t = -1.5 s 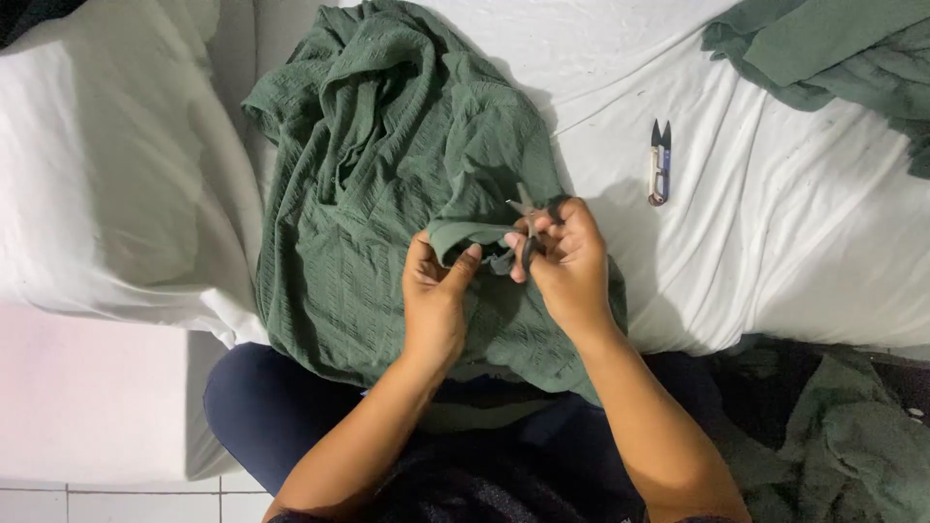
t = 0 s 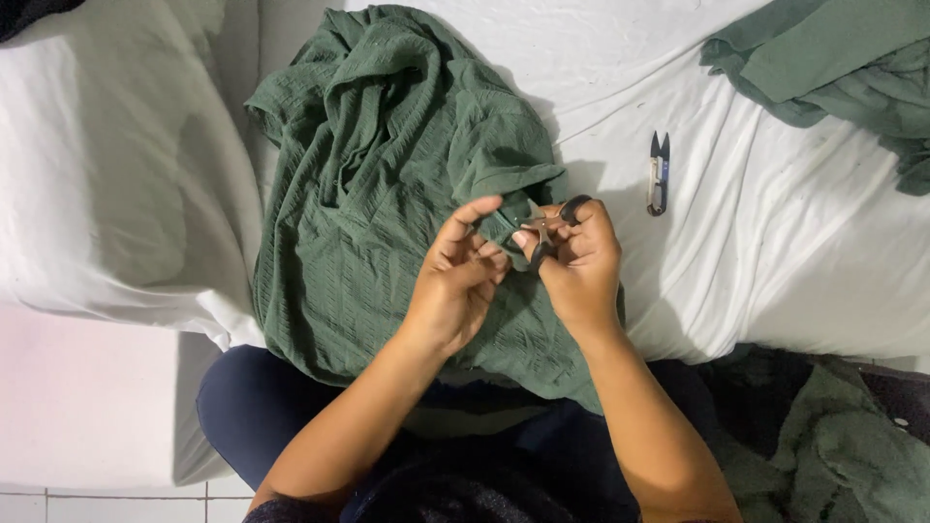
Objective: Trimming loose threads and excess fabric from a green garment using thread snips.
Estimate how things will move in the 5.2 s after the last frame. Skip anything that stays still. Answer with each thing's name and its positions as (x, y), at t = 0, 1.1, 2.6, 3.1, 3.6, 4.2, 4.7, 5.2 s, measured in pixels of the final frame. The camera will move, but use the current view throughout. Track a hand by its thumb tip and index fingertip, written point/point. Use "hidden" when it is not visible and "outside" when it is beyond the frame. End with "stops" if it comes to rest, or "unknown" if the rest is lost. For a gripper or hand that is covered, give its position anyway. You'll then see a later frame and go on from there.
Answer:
black-handled scissors: (545, 225) (560, 220) (540, 246) (536, 244) (573, 226) (560, 195) (530, 240) (529, 236)
left hand: (502, 266)/(491, 198) (530, 246)/(522, 230) (491, 211)/(494, 210) (490, 212)/(492, 210) (498, 212)/(489, 208) (455, 217)/(462, 219) (444, 211)/(454, 213) (439, 211)/(450, 214)
right hand: (520, 235)/(553, 228) (523, 232)/(553, 224) (554, 267)/(581, 265) (550, 279)/(574, 264) (550, 249)/(586, 249) (522, 212)/(562, 213) (530, 269)/(556, 259) (532, 263)/(560, 253)

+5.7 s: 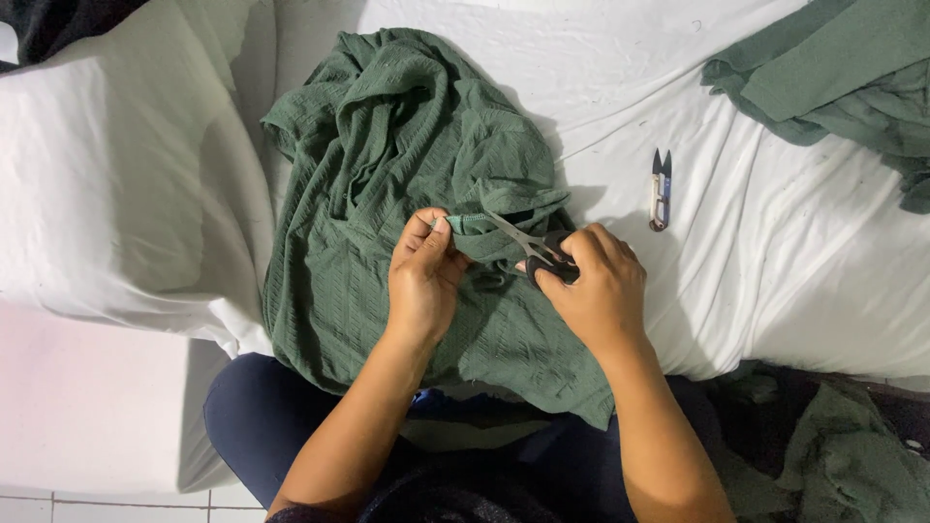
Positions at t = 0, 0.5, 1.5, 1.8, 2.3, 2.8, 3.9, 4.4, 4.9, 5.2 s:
green textured garment: (421, 222) (420, 222) (424, 217) (423, 217) (424, 220) (431, 229) (443, 233) (436, 225) (416, 224) (426, 231)
black-handled scissors: (530, 245) (537, 242) (583, 228) (578, 234) (579, 224) (641, 238) (684, 209) (671, 199) (566, 228) (509, 241)
left hand: (438, 221)/(451, 225) (438, 223)/(447, 225) (501, 289)/(508, 281) (504, 295)/(502, 285) (471, 256)/(474, 242) (526, 346)/(528, 342) (451, 260)/(446, 247) (383, 223)/(368, 190) (447, 279)/(457, 265) (480, 326)/(501, 318)
right hand: (539, 267)/(566, 261) (547, 261)/(573, 257) (531, 246)/(558, 233) (525, 262)/(554, 240) (551, 238)/(582, 230) (603, 236)/(632, 222) (651, 213)/(689, 206) (637, 205)/(674, 205) (546, 226)/(583, 223) (491, 257)/(523, 239)

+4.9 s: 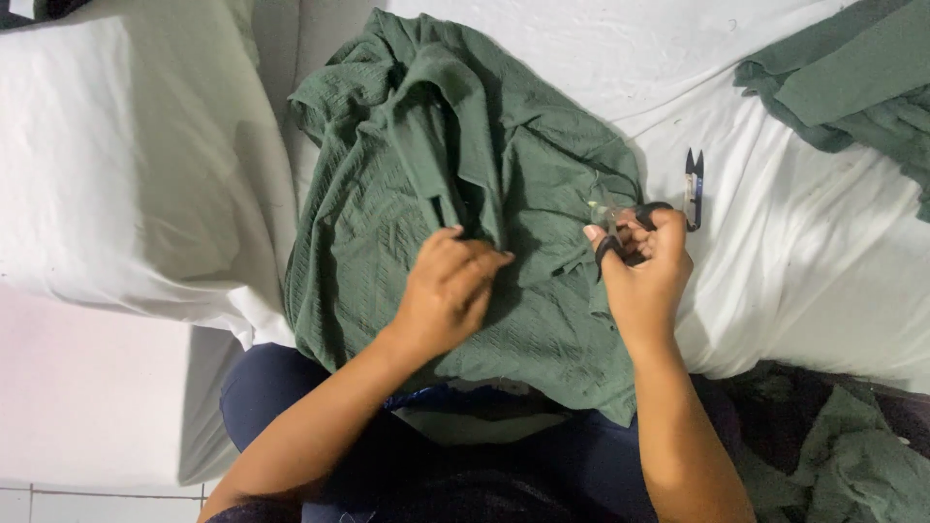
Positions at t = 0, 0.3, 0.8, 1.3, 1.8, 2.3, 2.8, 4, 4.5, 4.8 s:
black-handled scissors: (616, 228) (551, 238) (575, 244) (567, 259) (573, 232) (502, 242) (577, 250) (514, 282) (544, 307) (540, 290)
left hand: (494, 276)/(508, 263) (533, 327)/(555, 319) (463, 243)/(456, 239) (477, 243)/(484, 232) (454, 261)/(453, 268) (460, 253)/(449, 264) (456, 246)/(452, 256) (458, 235)/(436, 253) (447, 232)/(422, 248) (440, 231)/(444, 231)
right hand: (595, 224)/(635, 223) (532, 254)/(565, 236) (558, 265)/(587, 241) (550, 288)/(569, 251) (573, 239)/(601, 222) (483, 252)/(513, 232) (524, 266)/(554, 240) (482, 278)/(507, 269) (495, 327)/(515, 301) (493, 308)/(527, 281)

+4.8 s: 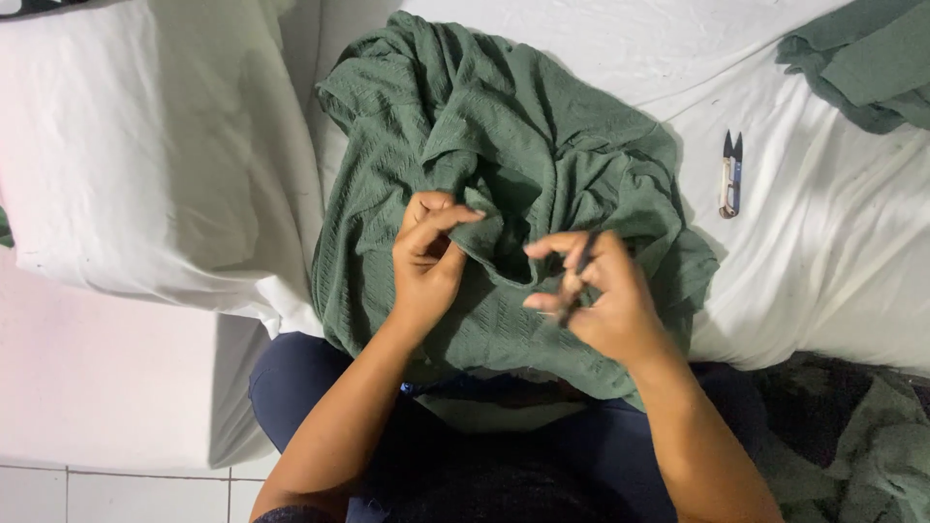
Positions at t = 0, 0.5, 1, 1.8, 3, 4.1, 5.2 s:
black-handled scissors: (575, 279) (565, 296) (600, 258) (585, 247) (559, 237) (548, 243) (535, 247)
left hand: (471, 218)/(476, 218) (491, 240)/(473, 244) (491, 271)/(486, 262) (491, 222)/(496, 195) (484, 225)/(487, 208) (481, 223)/(482, 202) (486, 229)/(485, 202)
right hand: (525, 297)/(562, 270) (545, 266)/(580, 279) (557, 242)/(599, 243) (541, 276)/(585, 197) (547, 253)/(585, 253) (552, 260)/(577, 253) (546, 273)/(575, 248)

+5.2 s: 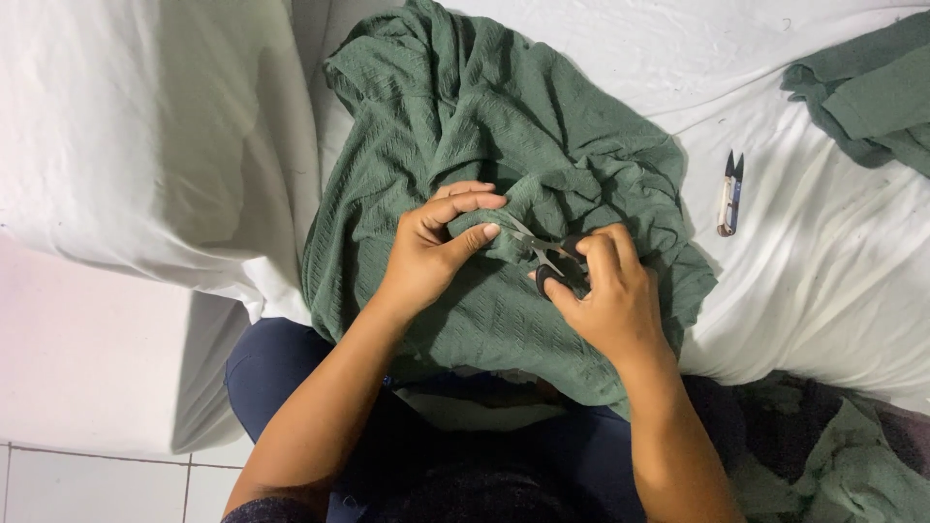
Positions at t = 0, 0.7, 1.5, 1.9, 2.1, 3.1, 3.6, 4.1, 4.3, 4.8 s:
black-handled scissors: (541, 250) (578, 231) (570, 246) (575, 252) (572, 246) (556, 283) (614, 262) (609, 261) (625, 260) (541, 275)
left hand: (497, 228)/(499, 200) (506, 233)/(508, 212) (513, 248)/(514, 222) (514, 245)/(515, 221) (522, 253)/(520, 235) (511, 242)/(515, 224) (511, 242)/(518, 223) (515, 249)/(519, 226) (513, 244)/(515, 222) (518, 252)/(521, 229)
right hand: (549, 277)/(582, 254) (536, 255)/(572, 235) (528, 258)/(561, 247) (531, 256)/(564, 246) (526, 258)/(559, 248) (532, 251)/(568, 260) (570, 244)/(611, 244) (565, 241)/(606, 240) (577, 239)/(617, 238) (536, 245)/(558, 264)

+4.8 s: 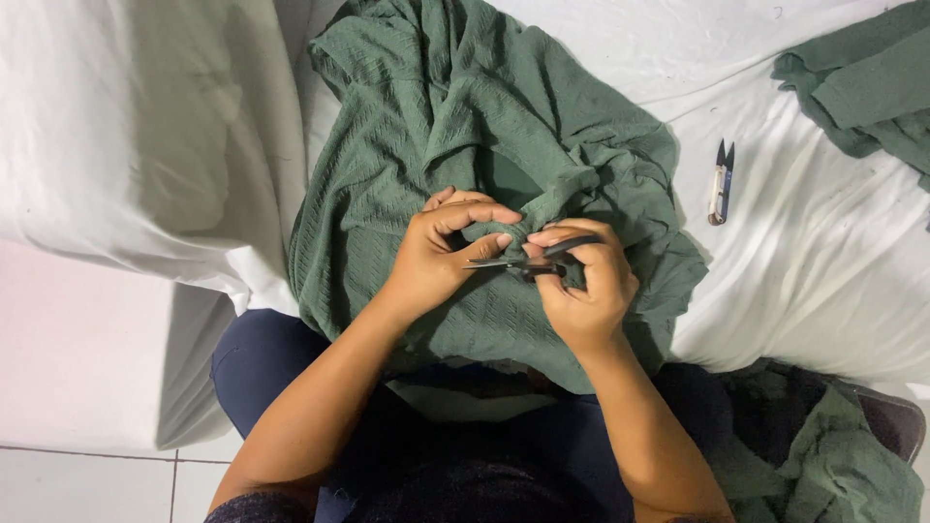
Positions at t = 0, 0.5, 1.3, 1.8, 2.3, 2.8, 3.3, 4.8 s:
black-handled scissors: (535, 263) (582, 239) (539, 244) (542, 243) (578, 220) (586, 213) (641, 245) (591, 245)
left hand: (512, 241)/(515, 217) (511, 241)/(517, 219) (496, 224)/(497, 196) (494, 224)/(496, 198) (495, 222)/(489, 188) (504, 224)/(494, 195) (504, 222)/(500, 189) (509, 235)/(512, 210)
right hand: (530, 233)/(552, 253) (552, 233)/(584, 230) (558, 266)/(576, 256) (559, 260)/(576, 256) (550, 241)/(583, 233) (556, 211)/(593, 204) (566, 237)/(599, 232) (547, 220)/(593, 224)

